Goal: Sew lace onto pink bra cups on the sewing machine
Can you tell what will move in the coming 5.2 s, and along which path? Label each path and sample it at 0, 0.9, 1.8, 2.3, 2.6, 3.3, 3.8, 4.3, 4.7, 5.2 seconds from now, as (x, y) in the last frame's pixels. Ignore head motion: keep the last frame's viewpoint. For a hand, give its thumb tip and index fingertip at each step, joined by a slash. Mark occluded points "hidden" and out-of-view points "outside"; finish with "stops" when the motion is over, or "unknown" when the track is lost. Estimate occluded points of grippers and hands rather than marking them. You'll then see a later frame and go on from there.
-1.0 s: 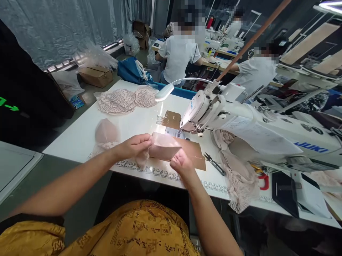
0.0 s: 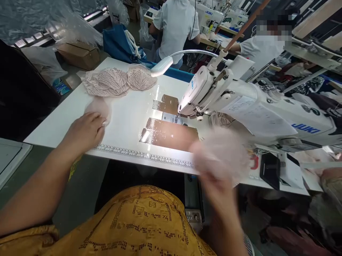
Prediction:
pink lace bra cup: (158, 166) (158, 188) (162, 152) (158, 155) (159, 148) (169, 141) (159, 152) (158, 152) stops
left hand: (108, 130)/(110, 123) (148, 174)/(159, 140) (158, 138)/(149, 150) (157, 143)/(146, 152) (150, 130)/(148, 147) (147, 170)/(142, 178) (154, 154)/(156, 150) (150, 148)/(155, 147) (154, 147)/(157, 145) (157, 145)/(157, 151)

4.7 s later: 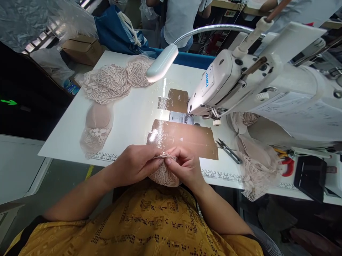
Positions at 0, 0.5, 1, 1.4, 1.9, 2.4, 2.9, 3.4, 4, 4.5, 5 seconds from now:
pink lace bra cup: (165, 171) (165, 171) (166, 169) (170, 170) (166, 143) (164, 126) (164, 138) (163, 123) (164, 121) (162, 120) (142, 126)
pink lace bra cup: (97, 129) (97, 129) (97, 129) (97, 129) (97, 129) (97, 129) (97, 129) (97, 129) (97, 129) (97, 129) (87, 138)
left hand: (160, 161)/(163, 160) (163, 159)/(163, 165) (166, 161)/(166, 163) (175, 165)/(172, 164) unknown
right hand: (165, 159)/(169, 163) (167, 160)/(166, 157) (174, 156)/(171, 155) (175, 158)/(179, 161) (207, 143)/(202, 141) (190, 134)/(183, 135) (192, 133)/(184, 131) (193, 131)/(185, 125) (193, 133)/(183, 126) (192, 131)/(185, 125) (189, 133)/(185, 128)

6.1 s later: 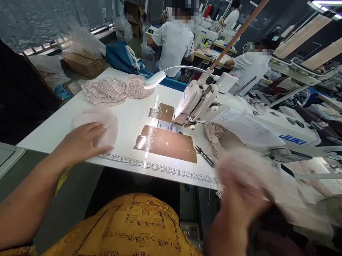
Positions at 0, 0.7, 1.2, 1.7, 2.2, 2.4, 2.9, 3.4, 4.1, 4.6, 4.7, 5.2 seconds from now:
pink lace bra cup: hidden (150, 168) (151, 179) (148, 162) (158, 156) (171, 160) (153, 166) (151, 167) (153, 167) (157, 163) (159, 163) (137, 123)
left hand: (115, 149)/(112, 132) (141, 175)/(160, 155) (141, 172)/(151, 160) (136, 148)/(148, 150) (147, 181)/(148, 180) (133, 181)/(137, 180) (147, 170)/(146, 171) (149, 166)/(152, 156) (159, 157)/(158, 161) (163, 150)/(159, 156) (164, 149)/(160, 155) (135, 107)/(132, 111)

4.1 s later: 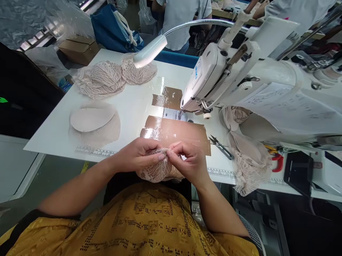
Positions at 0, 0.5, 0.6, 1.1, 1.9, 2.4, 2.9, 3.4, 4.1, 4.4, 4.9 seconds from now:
pink lace bra cup: (159, 166) (164, 161) (166, 160) (137, 116) (159, 123) (160, 116) (161, 114) (160, 136) (163, 142) (162, 140) (159, 130)
left hand: (165, 157)/(165, 160) (169, 147)/(165, 154) (171, 147)/(166, 153) (130, 97)/(127, 102) (179, 125)/(178, 128) (178, 121)/(180, 120) (176, 118)/(179, 114) (167, 140)/(174, 138) (174, 133)/(179, 124) (175, 132)/(180, 121) (166, 126)/(175, 122)
right hand: (168, 152)/(173, 160) (173, 145)/(178, 153) (174, 145)/(179, 151) (198, 132)/(195, 133) (183, 131)/(177, 131) (185, 127)/(177, 122) (187, 130)/(177, 124) (187, 127)/(178, 124) (185, 130)/(178, 124) (186, 129)/(179, 125) (188, 128)/(180, 125)

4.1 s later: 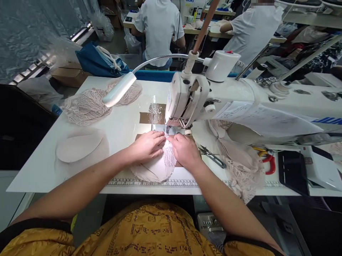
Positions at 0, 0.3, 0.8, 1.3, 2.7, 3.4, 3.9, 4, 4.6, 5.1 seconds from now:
pink lace bra cup: (154, 160) (152, 158) (148, 148) (144, 146) (144, 146) (143, 147) (144, 143) (144, 142) (145, 135) (145, 128)
left hand: (163, 150)/(167, 139) (164, 148)/(168, 136) (154, 143)/(163, 138) (159, 146)/(158, 150) (159, 156)/(165, 154) (158, 151)/(166, 146) (156, 146)/(166, 142) (156, 145)/(166, 142) (157, 140)/(166, 136) (159, 138)/(167, 136)
right hand: (174, 144)/(167, 139) (175, 143)/(168, 140) (176, 142)/(168, 140) (175, 140)/(168, 138) (174, 163)/(165, 159) (176, 157)/(167, 153) (174, 154)/(167, 153) (174, 153)/(167, 151) (174, 147)/(167, 145) (174, 143)/(167, 137)

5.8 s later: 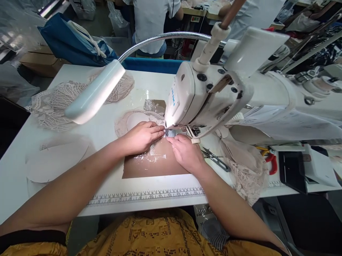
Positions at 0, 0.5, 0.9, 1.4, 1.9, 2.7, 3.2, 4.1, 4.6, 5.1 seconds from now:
pink lace bra cup: (140, 127) (140, 141) (145, 155) (146, 155) (146, 154) (146, 146) (146, 144) (146, 135) stops
left hand: (155, 138)/(166, 133) (156, 140)/(160, 134) (163, 144)/(166, 140) (163, 147)/(165, 142) (162, 153)/(157, 151) (159, 146)/(163, 142) (161, 149)/(166, 140) (162, 141)/(166, 135) (160, 150)/(165, 143) (161, 150)/(165, 144)

